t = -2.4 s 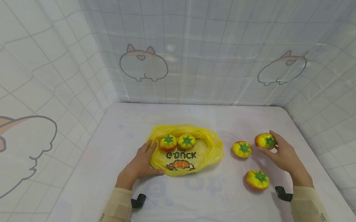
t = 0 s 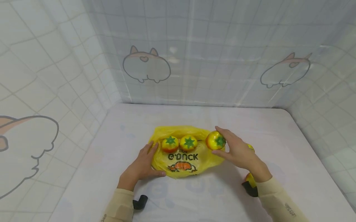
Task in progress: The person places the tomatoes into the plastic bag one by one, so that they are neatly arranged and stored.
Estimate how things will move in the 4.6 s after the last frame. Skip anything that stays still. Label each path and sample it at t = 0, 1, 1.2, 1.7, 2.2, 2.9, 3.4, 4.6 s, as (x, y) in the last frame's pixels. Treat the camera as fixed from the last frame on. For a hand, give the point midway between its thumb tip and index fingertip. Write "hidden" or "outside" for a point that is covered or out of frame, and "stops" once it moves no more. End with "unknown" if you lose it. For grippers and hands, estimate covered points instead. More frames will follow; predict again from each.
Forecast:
yellow-red tomato with green stem: (216, 141) (206, 148) stops
right hand: (210, 141) (199, 147) (199, 149) (199, 149) (202, 143) (212, 136) (220, 134) (237, 147)

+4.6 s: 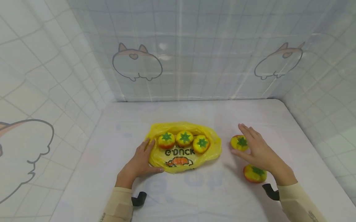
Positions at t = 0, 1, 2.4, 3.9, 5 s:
yellow-red tomato with green stem: (255, 173) (255, 173) (252, 169) (238, 147) (215, 141)
right hand: (232, 140) (245, 154) (242, 171) (231, 148) (207, 141)

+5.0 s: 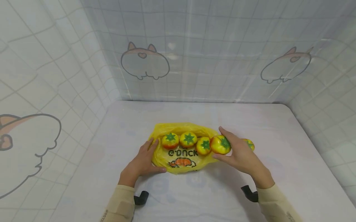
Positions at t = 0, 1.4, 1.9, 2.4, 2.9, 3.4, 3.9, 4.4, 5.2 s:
yellow-red tomato with green stem: (221, 145) (196, 148) (185, 150) (178, 152) (176, 156) stops
right hand: (212, 143) (186, 147) (176, 149) (169, 151) (167, 154) (166, 156) (169, 154) (181, 143) (200, 134)

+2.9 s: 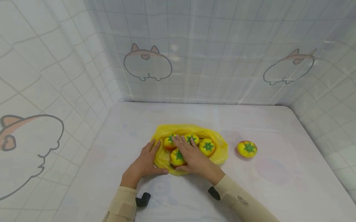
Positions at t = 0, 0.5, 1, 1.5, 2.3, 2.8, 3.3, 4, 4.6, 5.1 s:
right hand: (169, 155) (168, 158) (171, 156) (184, 145) (203, 136) (214, 131) (231, 130) (245, 140) (245, 146) (244, 149)

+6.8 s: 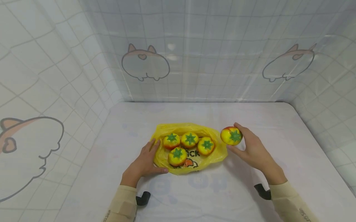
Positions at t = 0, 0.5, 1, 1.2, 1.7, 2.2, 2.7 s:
yellow-red tomato with green stem: (231, 136) (217, 137) (201, 146) (198, 150) (195, 154) (194, 157) (194, 162)
right hand: (228, 137) (214, 138) (198, 148) (195, 151) (191, 156) (190, 159) (190, 161)

